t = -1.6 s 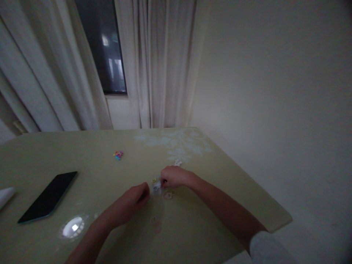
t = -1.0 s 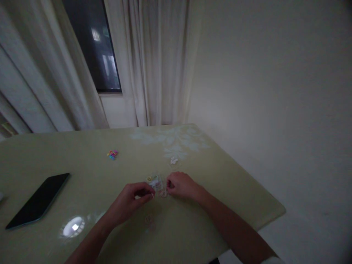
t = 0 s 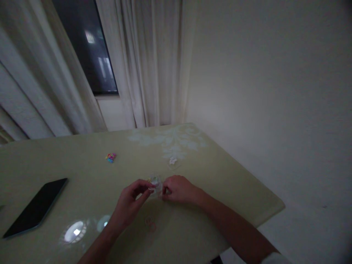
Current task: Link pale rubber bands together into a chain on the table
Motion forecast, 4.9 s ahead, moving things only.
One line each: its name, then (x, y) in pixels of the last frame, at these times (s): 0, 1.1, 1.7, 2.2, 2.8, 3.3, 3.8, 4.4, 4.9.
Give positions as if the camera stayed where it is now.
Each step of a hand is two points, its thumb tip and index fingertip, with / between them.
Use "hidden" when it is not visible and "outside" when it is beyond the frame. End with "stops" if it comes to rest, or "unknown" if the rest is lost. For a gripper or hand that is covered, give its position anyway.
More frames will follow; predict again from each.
small bunch of pale pink rubber bands: (152, 190) (157, 189) (153, 191) (144, 182) (148, 188) (155, 193) (152, 189) (152, 188) (154, 187)
left hand: (152, 189)/(152, 189) (154, 191)/(160, 186) (152, 191)/(156, 187) (141, 182)/(144, 179) (146, 188)/(149, 186) (155, 194)/(159, 189) (150, 189)/(153, 187) (150, 188)/(153, 182) (153, 188)/(155, 182)
right hand: (164, 197)/(163, 195) (155, 190)/(159, 190) (152, 193)/(155, 191) (150, 219)/(150, 213) (155, 203)/(158, 201) (153, 194)/(154, 192) (154, 189)/(156, 187) (152, 191)/(151, 187) (152, 191)/(152, 188)

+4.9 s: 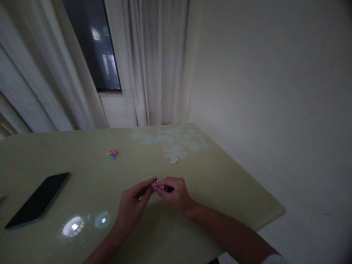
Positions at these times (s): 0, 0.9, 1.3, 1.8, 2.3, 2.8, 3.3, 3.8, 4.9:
small bunch of pale pink rubber bands: (155, 186) (160, 179) (157, 182) (158, 184) (158, 186) (158, 186) hidden hidden hidden
pink rubber band: (152, 226) (152, 226) (152, 226) (152, 226) (152, 226) (154, 209) (156, 192) (155, 188) (159, 185)
pink rubber band: hidden hidden (164, 194) (164, 194) (166, 194) (161, 192) (160, 188) (156, 189) (159, 185)
left hand: (154, 187)/(156, 181) (145, 178)/(145, 169) (150, 191)/(151, 171) (150, 192)/(151, 171) (149, 209)/(151, 214) (147, 221)/(151, 224) (155, 192)/(156, 191) (155, 189)/(157, 187) (151, 192)/(150, 172)
right hand: (153, 189)/(152, 186) (158, 180)/(159, 179) (158, 183)/(157, 183) (160, 184)/(158, 185) (164, 195)/(165, 192) (163, 203)/(162, 198) (157, 190)/(159, 188) (154, 191)/(156, 190) (159, 184)/(159, 185)

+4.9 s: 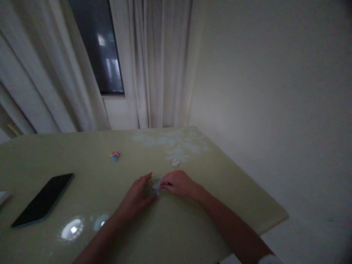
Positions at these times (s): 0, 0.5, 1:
clear lid with white sticker: (176, 163) (175, 163) (168, 180)
right hand: (161, 186)/(161, 187) (174, 173)/(172, 160) (166, 192)/(163, 174)

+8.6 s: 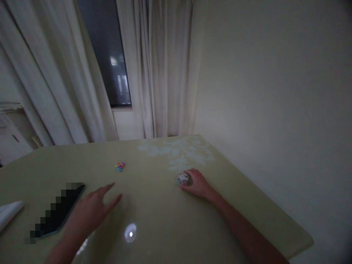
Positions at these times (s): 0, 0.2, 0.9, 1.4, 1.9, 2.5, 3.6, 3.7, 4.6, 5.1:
small clear plastic box: (184, 180) (171, 194) (166, 206) (166, 208) (166, 206) (166, 207) (165, 208) (164, 208) (166, 204) (165, 199)
clear lid with white sticker: (184, 177) (171, 191) (167, 202) (167, 203) (167, 201) (168, 203) (170, 197) (169, 199) (195, 174) (191, 177)
right hand: (183, 186)/(183, 174) (172, 208)/(167, 188) (166, 222)/(163, 196) (166, 223)/(163, 198) (166, 222)/(164, 195) (167, 223)/(163, 198) (168, 217)/(166, 194) (169, 216)/(166, 192) (192, 183)/(192, 171) (181, 179)/(182, 173)

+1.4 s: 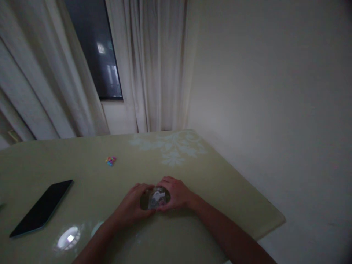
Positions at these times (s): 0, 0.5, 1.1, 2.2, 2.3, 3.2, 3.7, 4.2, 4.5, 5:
small clear plastic box: (157, 199) (157, 197) (158, 199) (156, 200) (155, 199) (158, 195) (156, 191) (151, 183) (148, 181) (145, 179)
clear lid with white sticker: (158, 195) (158, 193) (159, 195) (161, 189) (160, 191) (187, 167) stops
pile of pale rubber bands: hidden hidden hidden hidden hidden (159, 196) (157, 192) (151, 183) (148, 184) (147, 184)
left hand: (153, 209)/(154, 189) (153, 206)/(154, 189) (155, 208)/(155, 193) (154, 210)/(153, 193) (153, 210)/(153, 193) (153, 203)/(155, 186) (153, 199)/(154, 182) (150, 189)/(146, 176) (146, 186)/(147, 173) (140, 185)/(148, 171)
right hand: (158, 213)/(155, 190) (158, 212)/(156, 188) (159, 214)/(155, 190) (160, 208)/(158, 186) (160, 206)/(158, 184) (184, 175)/(184, 164) (173, 172)/(174, 166) (156, 183)/(154, 176) (154, 179)/(152, 173) (146, 190)/(146, 173)

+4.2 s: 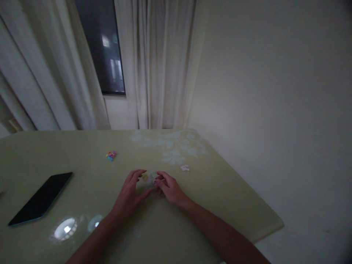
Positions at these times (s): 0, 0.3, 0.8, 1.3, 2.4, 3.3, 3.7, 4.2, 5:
small clear plastic box: (151, 180) (148, 178) (145, 175) (144, 176) (133, 173) stops
pile of pale rubber bands: (151, 180) (148, 180) (146, 180) (149, 185) (142, 188) (158, 190) (153, 195) stops
left hand: (149, 186)/(146, 172) (146, 182)/(148, 170) (140, 181)/(148, 168) (137, 183)/(151, 171) (135, 174)/(125, 166) (154, 192)/(158, 188) (142, 188)/(146, 182) (151, 206)/(154, 191) (146, 208)/(153, 192)
right hand: (155, 180)/(154, 173) (154, 176)/(152, 170) (145, 187)/(146, 170) (148, 186)/(148, 175) (141, 191)/(139, 182) (159, 193)/(156, 184) (156, 195)/(153, 190) (152, 205)/(150, 192) (157, 205)/(153, 189)

